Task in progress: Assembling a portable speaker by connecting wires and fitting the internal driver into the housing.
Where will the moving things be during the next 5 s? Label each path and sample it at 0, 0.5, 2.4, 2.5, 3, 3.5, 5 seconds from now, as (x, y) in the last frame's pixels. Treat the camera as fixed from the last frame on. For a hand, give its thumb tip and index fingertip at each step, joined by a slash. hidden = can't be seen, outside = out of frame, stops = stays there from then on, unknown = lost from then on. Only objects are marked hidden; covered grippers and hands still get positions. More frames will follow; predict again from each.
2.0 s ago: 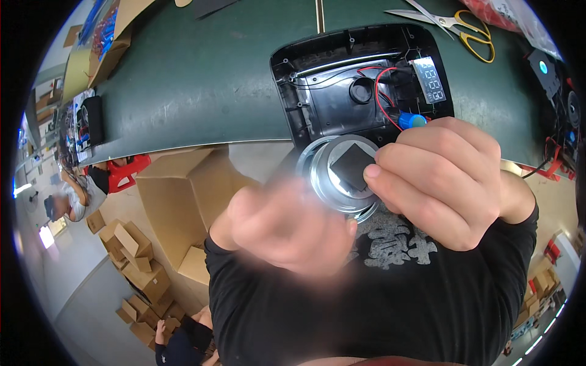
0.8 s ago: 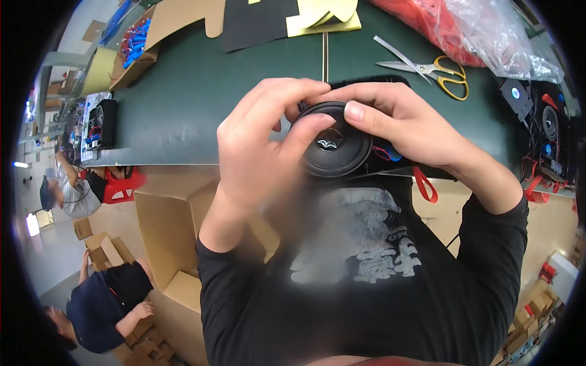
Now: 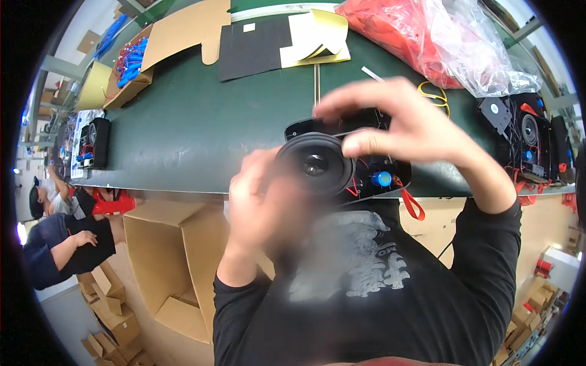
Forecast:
round speaker driver: (315, 167) (335, 174) (332, 171) (332, 171) (332, 171) (332, 171) (334, 137)
black foam strip: hidden hidden (268, 127) (266, 127) (302, 141) (375, 115) (364, 76)
yellow-backed foam sheet: (322, 35) (316, 39) (302, 22) (311, 27) (326, 50) stops
left hand: (292, 181)/(290, 153) (323, 160)/(321, 147) (238, 121)/(234, 114) (244, 120)/(240, 114) (300, 150)/(281, 134) (290, 178)/(294, 157) (298, 115)/(308, 103)
right hand: (343, 146)/(323, 110) (330, 47)/(332, 37) (305, 13)/(308, 10) (304, 26)/(307, 11) (311, 153)/(309, 131) (381, 133)/(372, 98) (353, 135)/(358, 38)

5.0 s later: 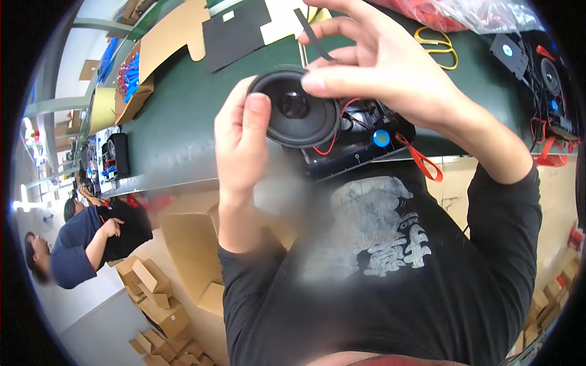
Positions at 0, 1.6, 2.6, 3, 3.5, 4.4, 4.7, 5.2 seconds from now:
round speaker driver: (293, 106) (304, 152) (278, 147) (273, 143) (273, 143) (261, 142) (268, 144) (279, 149)
black foam strip: (312, 35) (330, 172) (307, 157) (296, 156) (291, 158) (269, 158) (279, 159) (295, 170)
left hand: (261, 93)/(279, 78) (335, 160)/(287, 123) (261, 181)/(247, 117) (245, 177)/(244, 115) (242, 180)/(244, 115) (222, 176)/(233, 113) (241, 180)/(239, 115) (281, 185)/(252, 115)
right hand: (306, 99)/outside (344, 163)/(305, 115) (346, 147)/(313, 108) (336, 145)/(306, 112) (328, 146)/(297, 110) (322, 158)/(321, 142) (328, 154)/(326, 141) (330, 159)/(327, 141)

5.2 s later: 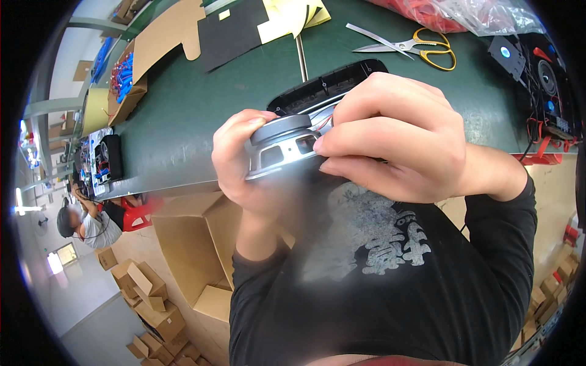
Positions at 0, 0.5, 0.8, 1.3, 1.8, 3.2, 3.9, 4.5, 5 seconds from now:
round speaker driver: (284, 148) (295, 152) (301, 154) (314, 152) (328, 146) (289, 152) (552, 179) hidden hidden
black speaker housing with strap: (325, 96) (325, 96) (325, 96) (325, 96) (325, 96) (337, 123) (518, 181) hidden hidden
black foam strip: (298, 170) (300, 180) (310, 167) (323, 150) hidden hidden hidden hidden hidden
left hand: (284, 186)/(251, 113) (314, 167)/(265, 119) (321, 157)/(276, 121) (296, 140)/(298, 120) (319, 123)/(318, 111) (238, 132)/(245, 92) (386, 105)/(372, 40) (455, 184)/(489, 161) (434, 156)/(460, 143)
right hand: (333, 158)/(331, 141) (344, 163)/(338, 154) (341, 173)/(332, 159) (422, 101)/(423, 89) (415, 132)/(418, 105) (395, 167)/(402, 92) (502, 182)/(498, 121) unknown

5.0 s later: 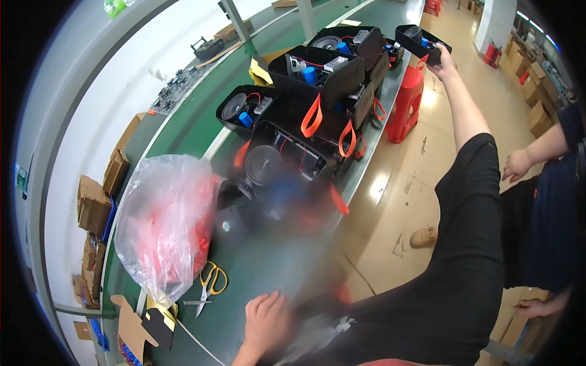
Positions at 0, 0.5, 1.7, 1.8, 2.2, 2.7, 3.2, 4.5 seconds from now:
round speaker driver: (413, 34) (382, 26) hidden hidden hidden hidden hidden hidden
black speaker housing with strap: (422, 44) (395, 34) hidden hidden hidden hidden hidden hidden
black speaker housing with driver: outside outside outside outside outside outside outside (203, 354)
left hand: (285, 316)/(283, 297) (286, 322)/(285, 307) (289, 317)/(290, 299) (294, 319)/(292, 299) (290, 332)/(287, 326) outside outside outside
right hand: (433, 41)/(433, 51) (405, 28)/(404, 38) (421, 31)/(429, 37) (400, 31)/(417, 21) (293, 316)/(284, 312) (265, 365)/outside outside (171, 191)/(167, 191)

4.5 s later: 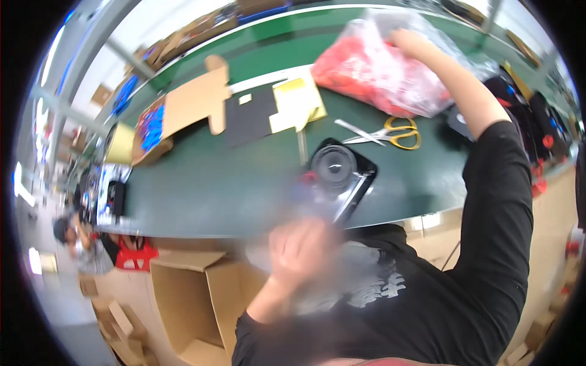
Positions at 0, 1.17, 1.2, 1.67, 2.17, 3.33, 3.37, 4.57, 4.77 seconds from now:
black speaker housing with driver: (335, 181) (312, 179) (312, 179) (312, 179) (312, 179) (299, 174) stops
red fabric strap: hidden hidden hidden (353, 237) hidden (352, 217) (351, 218) (358, 249) (343, 218)
left hand: (323, 232)/(327, 218) (328, 225)/(324, 219) (335, 227)/(327, 218) (346, 300)/(336, 247) (346, 279)/(343, 260) (252, 176)/(249, 159) (252, 181)/(247, 163) (336, 263)/(329, 259) (272, 202)/(273, 205)

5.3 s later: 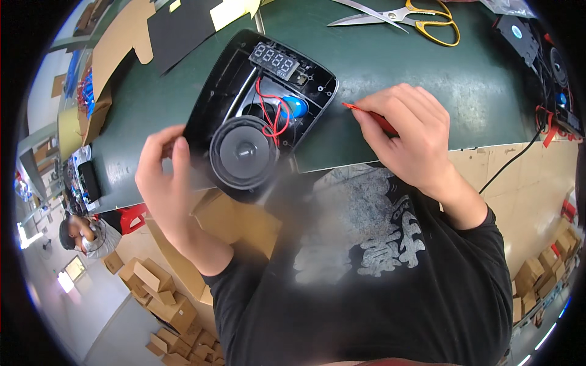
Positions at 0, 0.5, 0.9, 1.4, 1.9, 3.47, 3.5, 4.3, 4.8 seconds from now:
red fabric strap: (375, 118) (374, 101) (375, 100) (373, 99) (384, 91) (373, 81) (373, 81) (373, 81) (356, 75)
metal tweezers: (370, 12) (370, 12) (370, 12) (370, 12) (370, 12) (459, 19) (455, 34) (397, 50) (382, 36)
left hand: (180, 139)/(179, 129) (189, 123)/(187, 89) (204, 101)/(209, 66) (203, 101)/(214, 70) (206, 102)/(217, 69) (218, 152)/(208, 108) (221, 150)/(212, 106) (240, 141)/(220, 92) (239, 137)/(217, 90)
right hand: (360, 110)/(368, 110) (356, 91)/(359, 88) (352, 92)/(355, 89) (351, 93)/(352, 85) (359, 85)/(358, 78) (425, 6)/outside (440, 25)/(431, 7) (363, 66)/(370, 57) (365, 46)/(366, 37)

